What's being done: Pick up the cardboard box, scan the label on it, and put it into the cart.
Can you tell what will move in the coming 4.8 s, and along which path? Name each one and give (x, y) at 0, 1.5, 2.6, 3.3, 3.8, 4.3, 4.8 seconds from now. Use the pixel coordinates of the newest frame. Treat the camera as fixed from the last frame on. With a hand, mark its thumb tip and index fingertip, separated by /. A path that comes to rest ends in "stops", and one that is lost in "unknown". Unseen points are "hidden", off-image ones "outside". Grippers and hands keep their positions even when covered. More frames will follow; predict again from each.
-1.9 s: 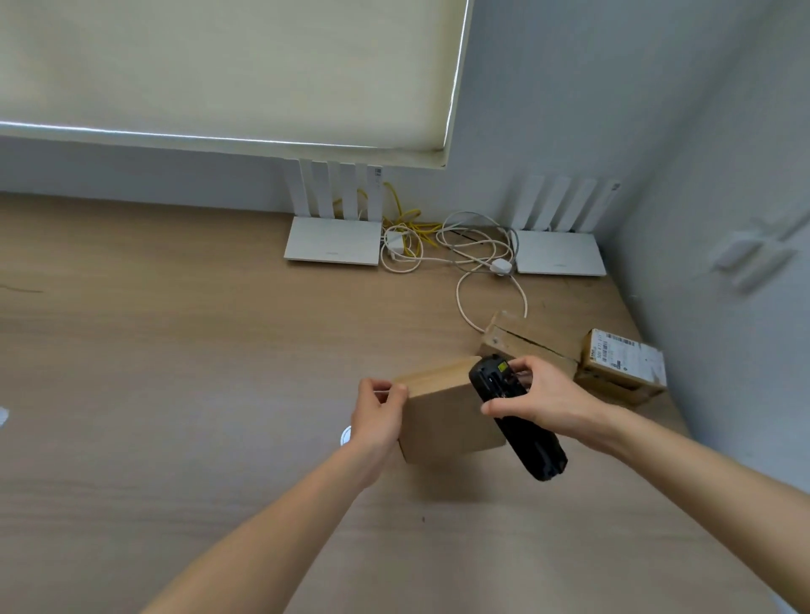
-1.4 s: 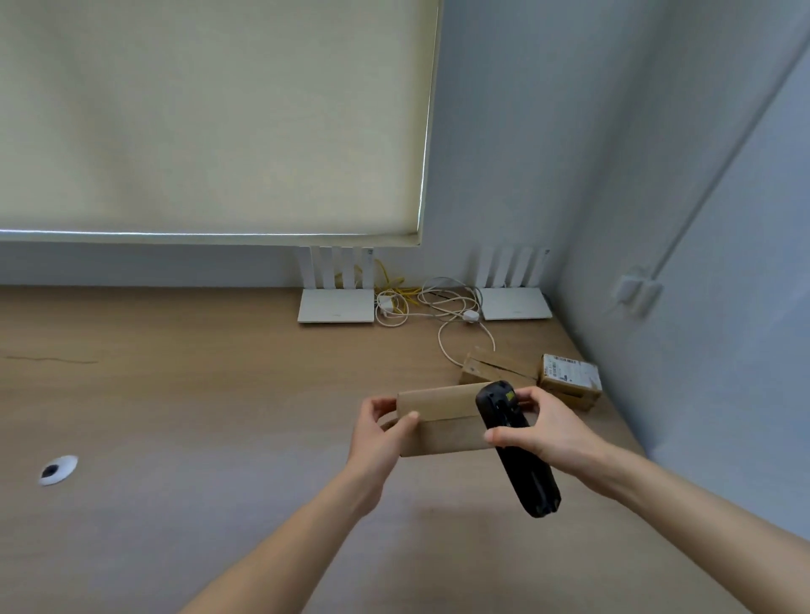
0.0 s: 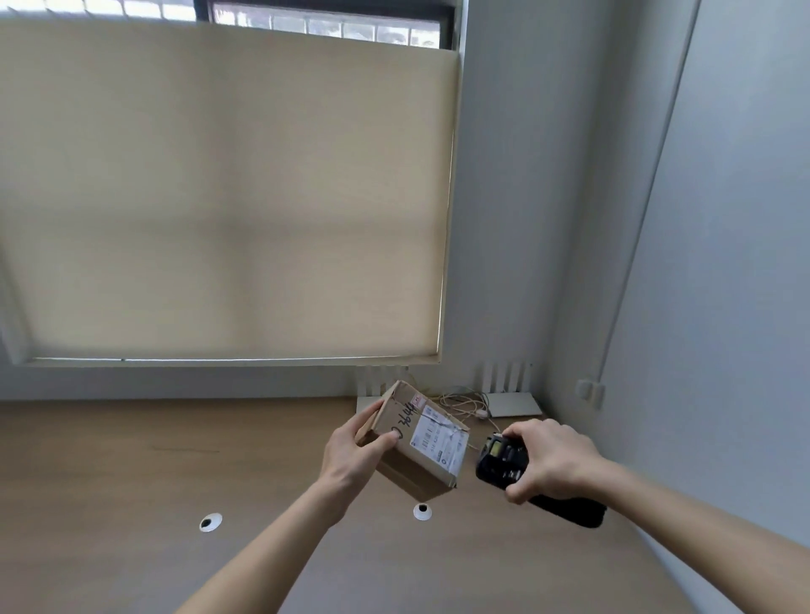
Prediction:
black handheld barcode scanner: (538, 481) (167, 574) hidden hidden hidden hidden outside
cardboard box with handwritten number: (415, 441) outside hidden hidden hidden hidden hidden
left hand: (398, 435)/(391, 398) outside unknown
right hand: (506, 494)/(499, 441) outside/(122, 547) unknown

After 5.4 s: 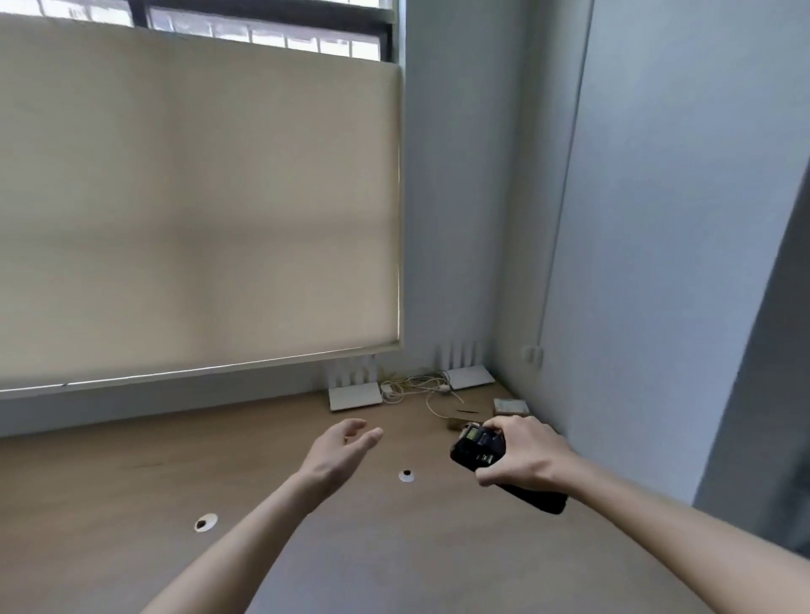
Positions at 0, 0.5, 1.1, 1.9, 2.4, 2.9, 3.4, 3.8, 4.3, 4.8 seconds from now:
black handheld barcode scanner: (508, 470) (549, 421) (523, 425) (498, 418) (503, 424) (496, 429) (498, 421) (511, 398) (493, 380) (485, 376)
long taped cardboard box: (461, 422) (461, 422) (461, 422) (470, 418) (473, 431) (456, 428) (446, 403) (443, 386) (428, 365) (419, 381)
left hand: (381, 430)/(369, 426) (454, 398)/(444, 398) (459, 415)/(450, 419) (464, 409)/(449, 408) (453, 411)/(450, 421) (435, 411)/(431, 415) (426, 401)/(419, 394) (418, 379)/(411, 364) (415, 370)/(396, 345) (419, 387)/(407, 366)
right hand: (474, 480)/(476, 440) (525, 426)/(533, 414) (509, 429)/(514, 421) (485, 417)/(492, 413) (489, 417)/(499, 414) (480, 422)/(489, 413) (481, 425)/(484, 403) (496, 407)/(488, 384) (477, 387)/(473, 366) (472, 387)/(462, 366)

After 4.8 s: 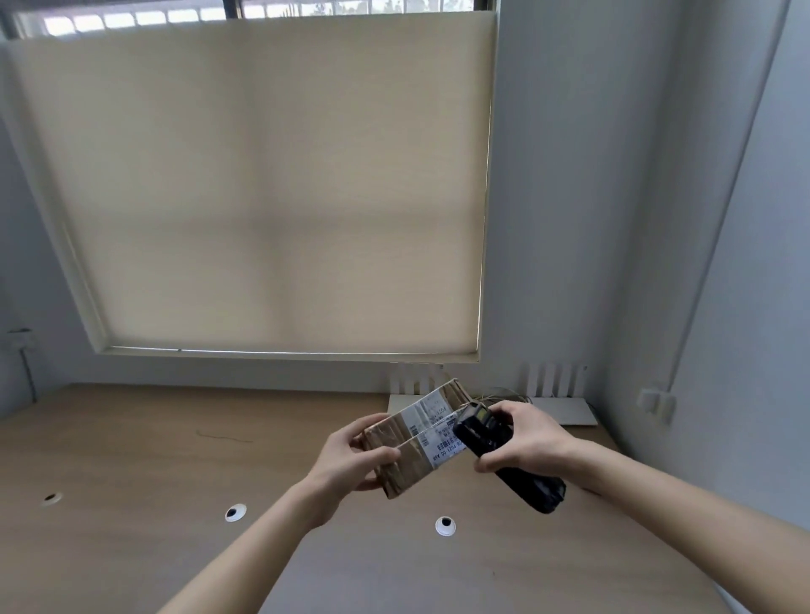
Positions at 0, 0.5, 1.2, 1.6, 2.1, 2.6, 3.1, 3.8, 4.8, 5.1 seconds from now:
black handheld barcode scanner: (509, 458) (508, 471) (396, 478) outside hidden outside outside outside (217, 604) outside
long taped cardboard box: (419, 437) (378, 421) (277, 433) outside hidden hidden outside outside hidden hidden
left hand: (398, 455)/(393, 417) (366, 446)/(353, 410) (259, 460)/(245, 439) outside unknown
right hand: (478, 474)/(479, 431) (477, 492)/(480, 452) (363, 498)/(370, 452) outside unknown

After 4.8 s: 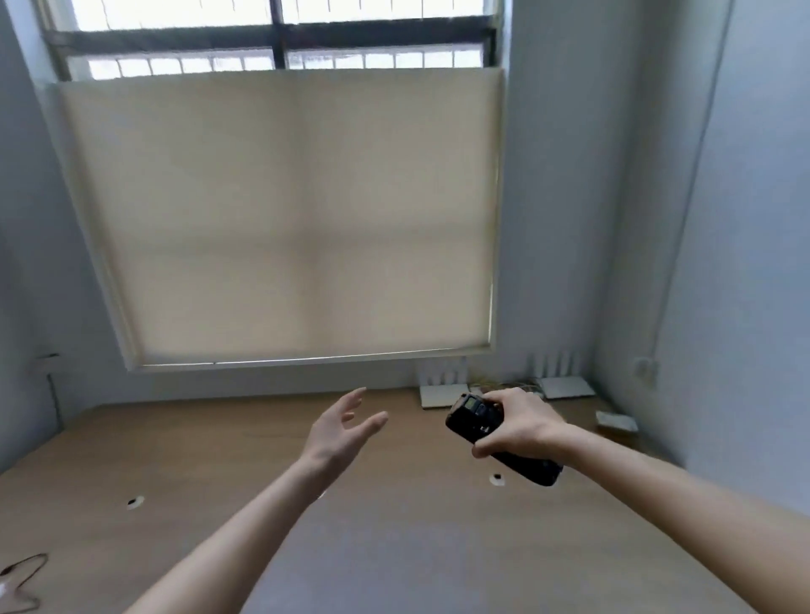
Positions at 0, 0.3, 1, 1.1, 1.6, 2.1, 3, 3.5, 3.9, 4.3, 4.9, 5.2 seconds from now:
black handheld barcode scanner: (504, 439) (702, 433) (724, 420) (716, 421) (680, 438) (647, 434) (645, 405) (601, 377) (586, 364) (583, 359) (534, 370) (423, 409)
small cardboard box with white label: (616, 428) (616, 428) (616, 428) (616, 428) (616, 428) (620, 428) (583, 393) (521, 371) (499, 363) (495, 362) (457, 368) (346, 410)
left hand: (387, 417)/(369, 392) (596, 396)/(562, 379) (635, 392)/(618, 386) (629, 396)/(613, 390) (615, 418)/(597, 414) (606, 421)/(594, 423) (572, 378)/(567, 377) (511, 350)/(501, 349) (488, 340)/(478, 340) (484, 341)/(474, 341) (434, 360)/(428, 357) (345, 429)/(305, 407)
right hand: (474, 457)/(476, 424) (667, 441)/(673, 419) (695, 418)/(705, 411) (688, 419)/(697, 413) (661, 437)/(662, 426) (633, 432)/(636, 426) (631, 411)/(623, 397) (588, 390)/(583, 376) (572, 380)/(563, 361) (571, 376)/(562, 357) (518, 383)/(512, 371) (406, 425)/(395, 412)

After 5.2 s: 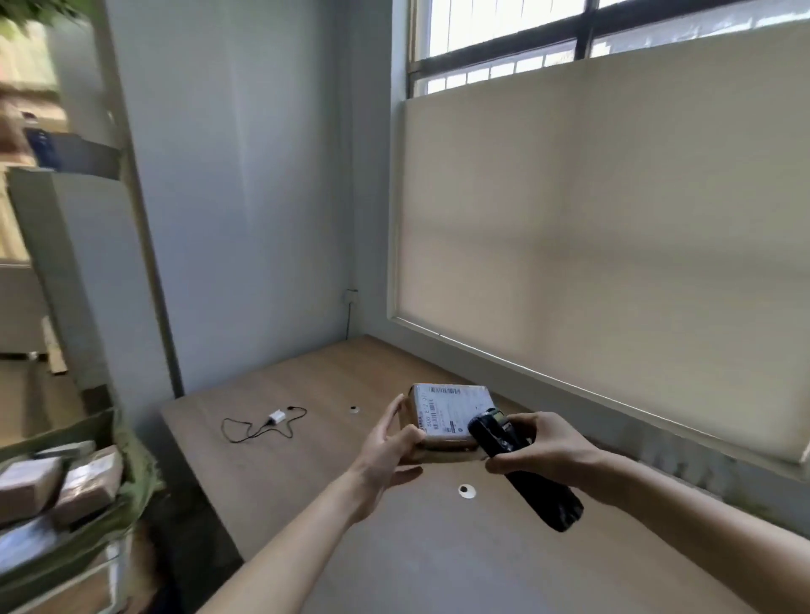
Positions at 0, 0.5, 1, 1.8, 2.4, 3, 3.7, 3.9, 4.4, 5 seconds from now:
black handheld barcode scanner: (525, 470) (148, 439) outside (52, 421) (64, 430) (72, 419) (100, 422) (157, 428) (422, 575) outside
small cardboard box with white label: (448, 422) (82, 443) outside (20, 429) (30, 442) (34, 440) (34, 440) (34, 440) hidden hidden
left hand: (428, 438)/(413, 398) (55, 460)/(43, 450) outside (1, 422)/(7, 427) (11, 428)/(14, 438) outside (37, 396)/(45, 388) (105, 392)/(118, 382) (361, 470)/(376, 444) outside/(595, 579)
right hand: (493, 474)/(493, 453) (110, 453)/(124, 433) outside (22, 428)/(38, 423) (37, 436)/(52, 428) (41, 428)/(59, 416) (64, 426)/(105, 398) (123, 431)/(163, 407) (382, 557)/(424, 521) outside

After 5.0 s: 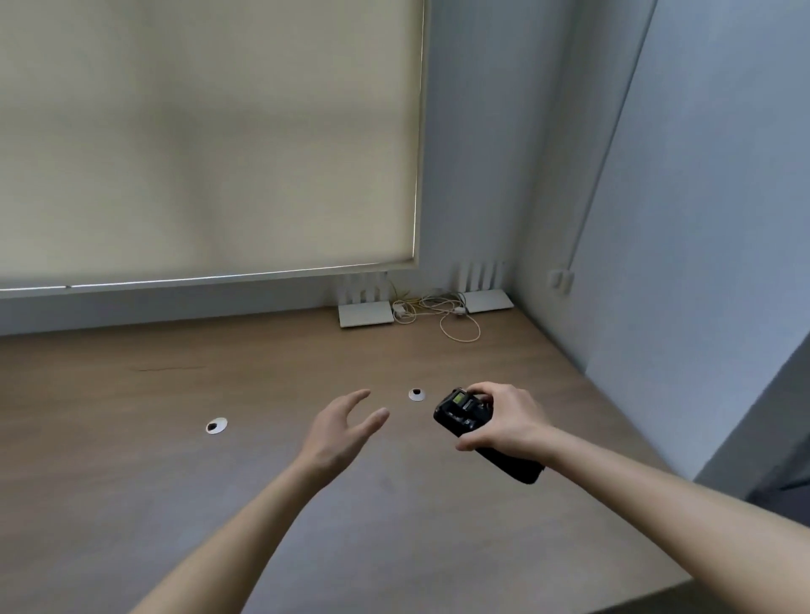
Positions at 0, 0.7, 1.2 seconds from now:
black handheld barcode scanner: (489, 436) (413, 461) (397, 486)
left hand: (386, 411)/(368, 391) (358, 464)/(347, 458) (342, 490)/(335, 484)
right hand: (451, 445)/(460, 392) (397, 473)/(398, 442) (383, 499)/(388, 469)

